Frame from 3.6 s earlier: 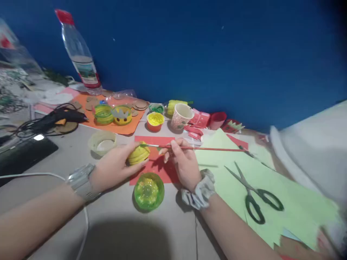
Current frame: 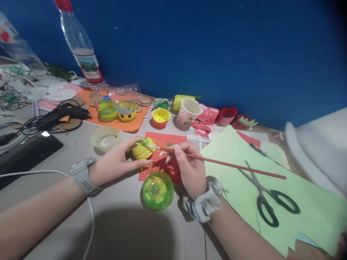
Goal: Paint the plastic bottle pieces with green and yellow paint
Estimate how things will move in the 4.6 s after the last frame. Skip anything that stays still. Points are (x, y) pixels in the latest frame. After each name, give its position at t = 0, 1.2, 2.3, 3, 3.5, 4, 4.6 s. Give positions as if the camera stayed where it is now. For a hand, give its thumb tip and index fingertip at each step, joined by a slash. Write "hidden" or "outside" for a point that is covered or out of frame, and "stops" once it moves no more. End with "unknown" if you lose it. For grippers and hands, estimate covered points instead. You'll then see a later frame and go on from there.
red long-handled paintbrush: (209, 160) (208, 150) (202, 149) (194, 158) (195, 163) (195, 165) (198, 148)
right hand: (178, 143)/(176, 152) (181, 138)/(178, 146) (182, 136)/(175, 138) (168, 146)/(167, 150) (166, 149)/(164, 153) (164, 150)/(162, 155) (182, 134)/(180, 143)

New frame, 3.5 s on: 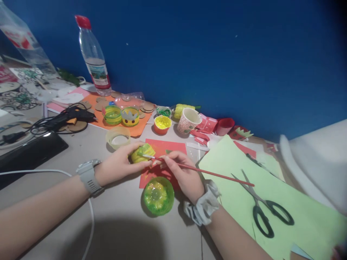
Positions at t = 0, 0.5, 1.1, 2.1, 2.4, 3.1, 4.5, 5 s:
red long-handled paintbrush: (194, 169) (194, 171) (197, 155) (216, 100) (214, 99) (227, 98) (216, 101) (235, 94)
left hand: (153, 162)/(150, 151) (153, 162)/(150, 151) (153, 165)/(149, 145) (150, 161)/(149, 139) (153, 159)/(148, 139) (151, 157)/(148, 140) (153, 159)/(152, 142) (153, 159)/(151, 142)
right hand: (168, 155)/(166, 159) (166, 155)/(164, 160) (183, 142)/(181, 149) (201, 101)/(203, 106) (196, 102)/(198, 104) (214, 93)/(211, 103) (201, 99)/(202, 104) (223, 89)/(216, 100)

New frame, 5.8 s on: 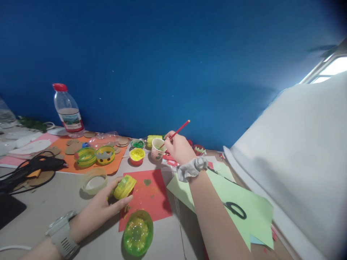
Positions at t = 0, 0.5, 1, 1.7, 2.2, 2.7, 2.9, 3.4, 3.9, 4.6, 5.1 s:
red long-handled paintbrush: (173, 136) (176, 132) (179, 131) (171, 134) (171, 133) (171, 133) (171, 133) (171, 134) (172, 134) (179, 130) (183, 129)
right hand: (164, 136)/(166, 139) (163, 134)/(167, 134) (170, 130)/(171, 134) (162, 137)/(164, 139) (161, 137)/(163, 139) (161, 136)/(163, 138) (161, 136)/(163, 138) (163, 135)/(165, 137) (163, 137)/(166, 138) (170, 130)/(172, 134) (180, 124)/(177, 133)

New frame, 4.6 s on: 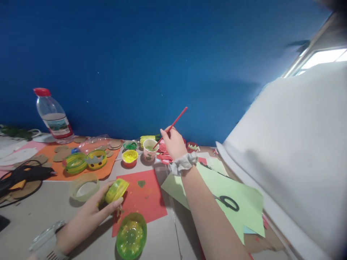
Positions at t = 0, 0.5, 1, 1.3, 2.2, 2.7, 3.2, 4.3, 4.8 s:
red long-handled paintbrush: (169, 129) (173, 128) (173, 128) (172, 129) (164, 131) stops
left hand: (119, 195)/(119, 182) (119, 197)/(119, 181) (119, 198)/(119, 181) (120, 198)/(119, 181) (119, 198)/(119, 181) (119, 198)/(118, 181) (120, 199)/(120, 182) (121, 199)/(125, 188) (122, 199)/(126, 188)
right hand: (160, 130)/(162, 134) (169, 123)/(167, 133) (169, 124)/(168, 132) (168, 125)/(167, 132) (158, 131)/(158, 133) (154, 134)/(154, 138) (156, 131)/(157, 137) stops

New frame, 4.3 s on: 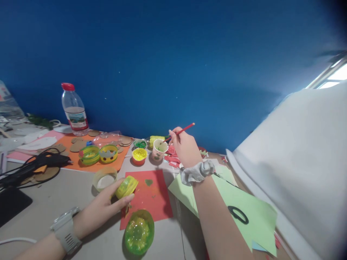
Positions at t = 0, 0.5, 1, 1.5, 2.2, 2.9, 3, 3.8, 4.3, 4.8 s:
red long-handled paintbrush: (177, 134) (177, 134) (176, 136) (177, 136) (178, 133) (186, 131) (187, 130) (181, 132) (178, 134) (176, 136)
left hand: (133, 194)/(135, 184) (134, 194)/(136, 184) (135, 194)/(135, 191) (134, 194)/(136, 189) (133, 195)/(134, 190) (133, 195)/(134, 191) (133, 195)/(134, 191) (133, 195)/(134, 191) (134, 195)/(135, 189) (133, 196)/(133, 192)
right hand: (171, 131)/(171, 137) (172, 133)/(170, 136) (172, 135)/(170, 140) (173, 136)/(172, 140) (173, 130)/(174, 134) (184, 127)/(183, 133) (185, 126)/(184, 132) (178, 131)/(176, 134) (174, 134)/(172, 135) (169, 134)/(171, 142)

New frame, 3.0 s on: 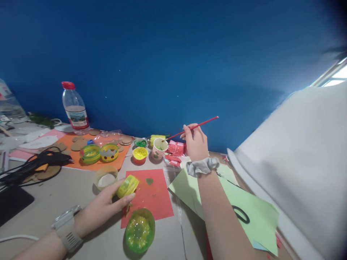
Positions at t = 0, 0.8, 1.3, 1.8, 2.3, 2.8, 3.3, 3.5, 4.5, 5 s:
red long-handled paintbrush: (189, 129) (182, 131) (179, 133) (177, 135) (176, 135) (191, 128) (159, 148) (158, 150) (165, 142) (162, 151)
left hand: (134, 194)/(134, 190) (134, 194)/(134, 190) (134, 193)/(136, 188) (134, 194)/(134, 191) (138, 202)/(137, 182) (133, 197)/(132, 179) (133, 201)/(132, 183) (134, 202)/(134, 186) (133, 201)/(130, 182) (132, 202)/(130, 184)
right hand: (186, 125)/(185, 130) (179, 130)/(177, 133) (175, 133)/(173, 134) (170, 133)/(172, 140) (173, 136)/(171, 138) (178, 125)/(178, 136) (158, 135)/(160, 148) (154, 137)/(158, 152) (157, 139)/(160, 151) (156, 140)/(159, 154)

